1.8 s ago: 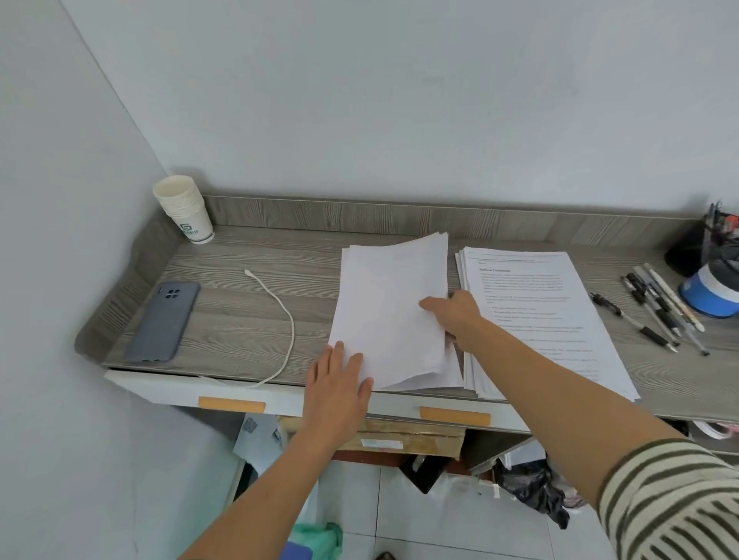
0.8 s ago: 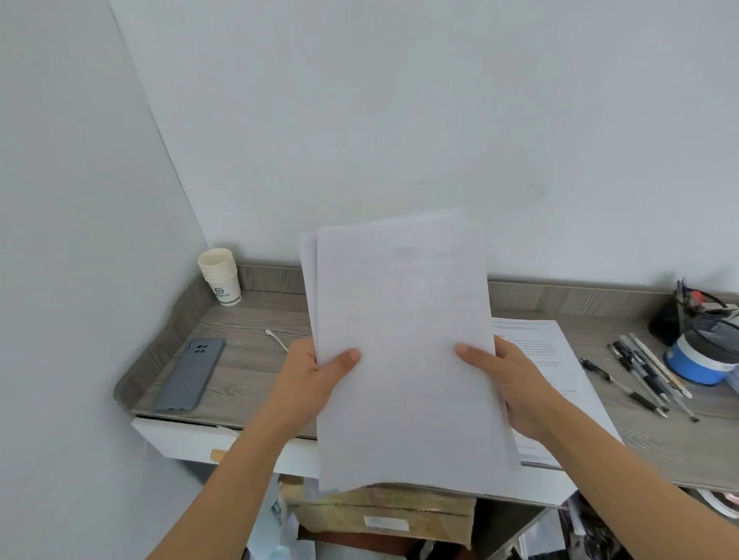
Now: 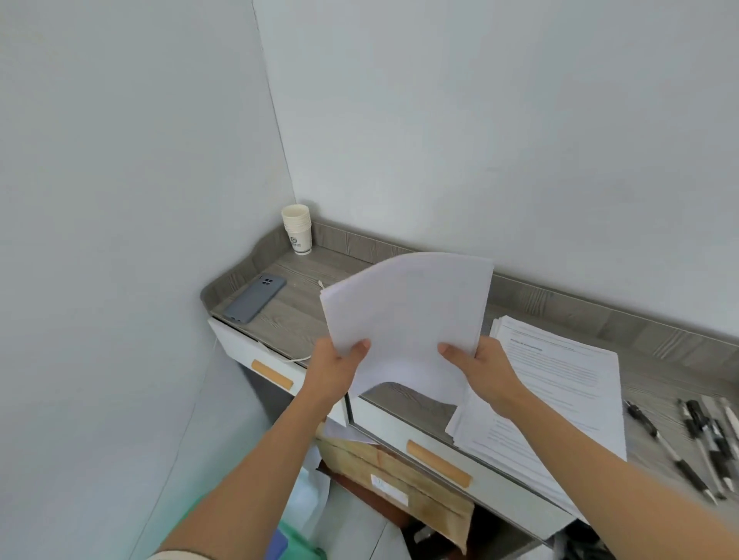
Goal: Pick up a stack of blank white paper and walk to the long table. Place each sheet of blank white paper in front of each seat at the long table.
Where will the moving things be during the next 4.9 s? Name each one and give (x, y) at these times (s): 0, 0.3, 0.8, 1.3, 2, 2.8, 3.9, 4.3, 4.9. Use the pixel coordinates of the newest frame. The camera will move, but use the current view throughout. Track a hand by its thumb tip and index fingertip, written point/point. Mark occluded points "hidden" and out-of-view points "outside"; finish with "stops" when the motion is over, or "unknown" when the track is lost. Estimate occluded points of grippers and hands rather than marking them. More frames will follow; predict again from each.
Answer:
stack of blank white paper: (406, 323) (343, 390) outside hidden hidden hidden hidden hidden hidden
left hand: (366, 339)/(367, 332) (289, 396)/(293, 385) outside unknown
right hand: (442, 342)/(437, 337) (388, 369)/(381, 366) outside unknown

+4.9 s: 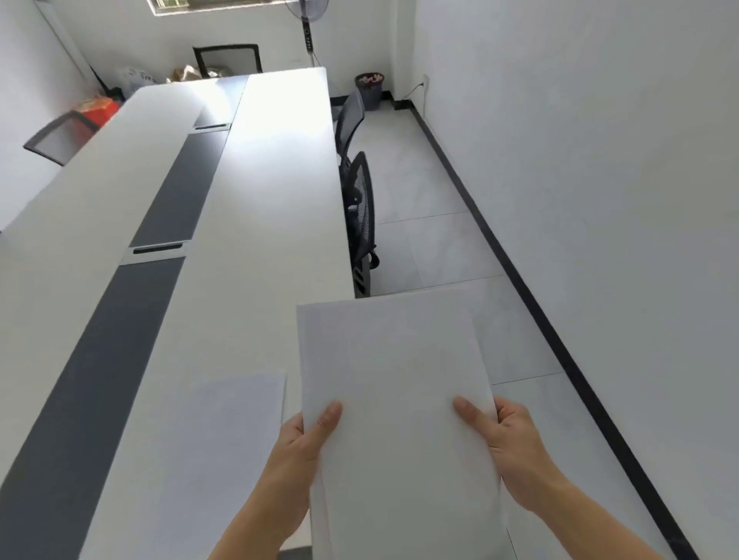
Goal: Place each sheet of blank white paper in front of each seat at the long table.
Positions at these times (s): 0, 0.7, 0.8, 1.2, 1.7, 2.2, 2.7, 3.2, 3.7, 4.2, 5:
stack of blank white paper: (398, 425) (521, 238) (520, 214) (496, 161) (441, 136) (344, 147) (317, 160) (315, 127) (352, 79) (380, 61) (332, 49)
blank white paper sheet: hidden hidden hidden hidden hidden (357, 164) (308, 199) (286, 191) stops
left hand: (343, 409)/(356, 410) (477, 225)/(481, 236) (476, 195)/(484, 208) (464, 142)/(468, 157) (411, 129)/(411, 144) (329, 136)/(335, 141) (293, 160)/(298, 162) (295, 126)/(300, 127) (340, 71)/(343, 83) (366, 47)/(367, 57) (335, 45)/(339, 52)
right hand: (456, 401)/(446, 410) (570, 230)/(565, 231) (569, 204)/(563, 206) (528, 164)/(526, 164) (455, 125)/(452, 128) (364, 127)/(365, 130) (310, 164)/(310, 168) (313, 148)/(313, 153) (362, 96)/(361, 111) (389, 60)/(389, 66) (357, 44)/(359, 48)

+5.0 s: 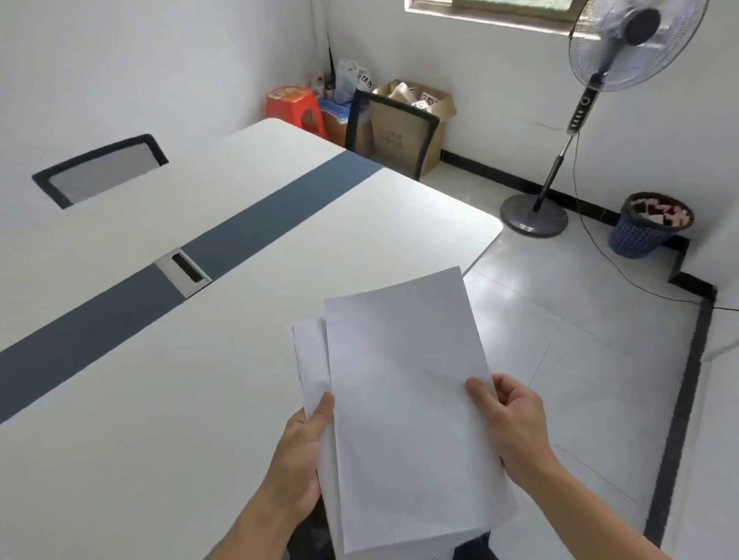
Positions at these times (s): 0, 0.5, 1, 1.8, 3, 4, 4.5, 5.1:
stack of blank white paper: (321, 393) (349, 344) (281, 331) (379, 253) (567, 149) (488, 70) (401, 65) (387, 77)
blank white paper sheet: (413, 410) (368, 291) (353, 309) (338, 283) stops
blank white paper sheet: hidden hidden hidden hidden hidden hidden (397, 115) (317, 166)
left hand: (335, 392)/(357, 397) (298, 317)/(312, 314) (242, 323)/(261, 319) (357, 236)/(371, 242) (537, 122)/(540, 133) (469, 70)/(466, 68) (408, 66)/(402, 65) (380, 76)/(378, 78)
right hand: (467, 382)/(468, 393) (410, 276)/(409, 285) (381, 287)/(383, 281) (409, 257)/(402, 282) (590, 148)/(587, 150) (495, 63)/(488, 67) (414, 67)/(417, 72) (329, 111)/(332, 115)

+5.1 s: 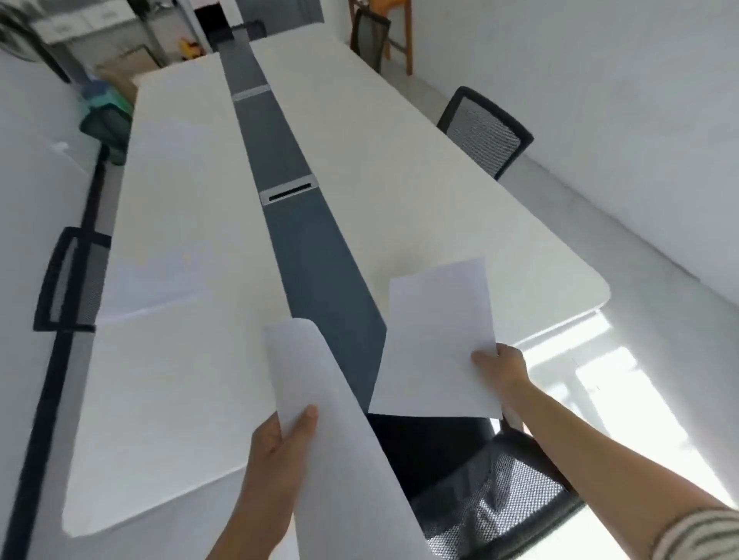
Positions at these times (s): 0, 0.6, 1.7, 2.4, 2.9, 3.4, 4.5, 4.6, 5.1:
stack of blank white paper: (341, 450) (332, 457) outside outside (693, 92) (556, 90) (473, 123) (477, 122) (461, 79)
blank white paper sheet: (436, 344) (417, 317) (405, 299) stops
left hand: (316, 408)/(331, 412) (302, 417)/(317, 418) outside outside (682, 58)/(688, 63) (552, 71)/(560, 77) (484, 91)/(485, 91) (487, 90)/(488, 93) (455, 51)/(461, 57)
right hand: (478, 357)/(475, 365) (456, 330)/(470, 314) outside outside (737, 79)/(729, 90) (588, 60)/(585, 67) (412, 120)/(413, 120) (411, 121)/(410, 123) (455, 52)/(456, 63)

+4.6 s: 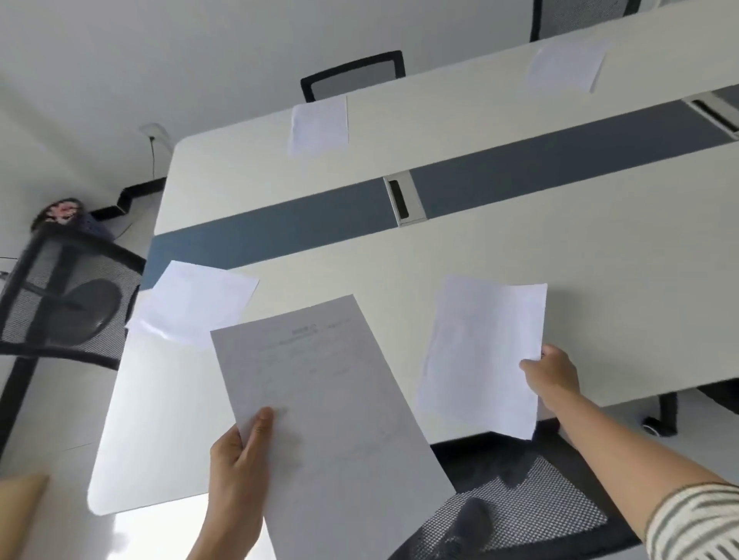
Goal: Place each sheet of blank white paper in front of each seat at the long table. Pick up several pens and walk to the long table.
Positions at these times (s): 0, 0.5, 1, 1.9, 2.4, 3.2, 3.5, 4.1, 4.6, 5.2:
stack of blank white paper: (329, 427) (470, 437) outside outside outside outside outside outside hidden hidden
blank white paper sheet: (485, 354) (459, 341) (435, 329) (435, 329) (435, 329) (435, 329) hidden hidden hidden hidden
left hand: (270, 411)/(291, 424) (428, 384)/(445, 413) outside outside outside outside outside outside outside outside
right hand: (529, 368)/(533, 369) (566, 444)/(546, 446) outside outside outside outside outside outside outside outside

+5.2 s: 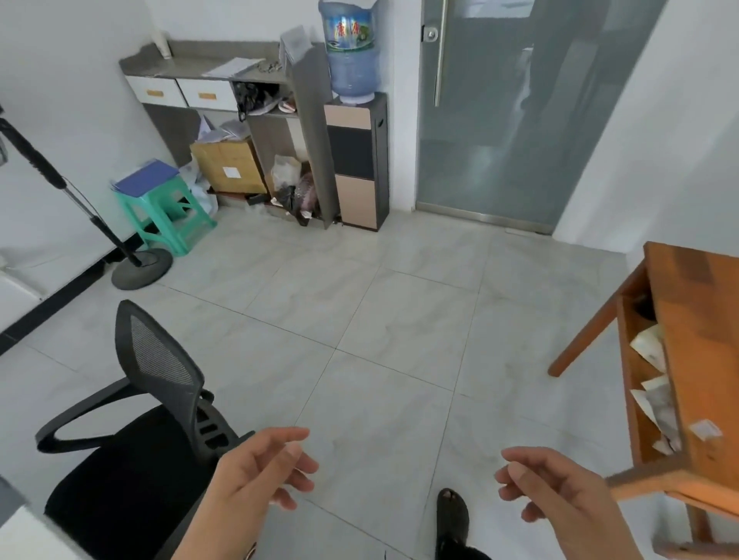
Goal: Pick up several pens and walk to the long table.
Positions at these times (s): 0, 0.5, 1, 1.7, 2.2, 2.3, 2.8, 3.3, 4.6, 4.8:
left hand: (293, 452)/(310, 443) (283, 288)/(292, 281) (222, 172)/(230, 168) (169, 130)/(172, 127) (141, 94)/(143, 91) (145, 92)/(148, 90) (156, 63)/(161, 62) (184, 57)/(187, 57) (213, 67)/(218, 64) (213, 68)/(218, 65)
right hand: (511, 471)/(501, 462) (408, 243)/(401, 239) (320, 163)/(315, 160) (231, 105)/(226, 104) (199, 90)/(196, 88) (200, 90)/(199, 88) (212, 61)/(211, 60) (229, 60)/(230, 59) (253, 66)/(270, 54) (260, 67)/(278, 59)

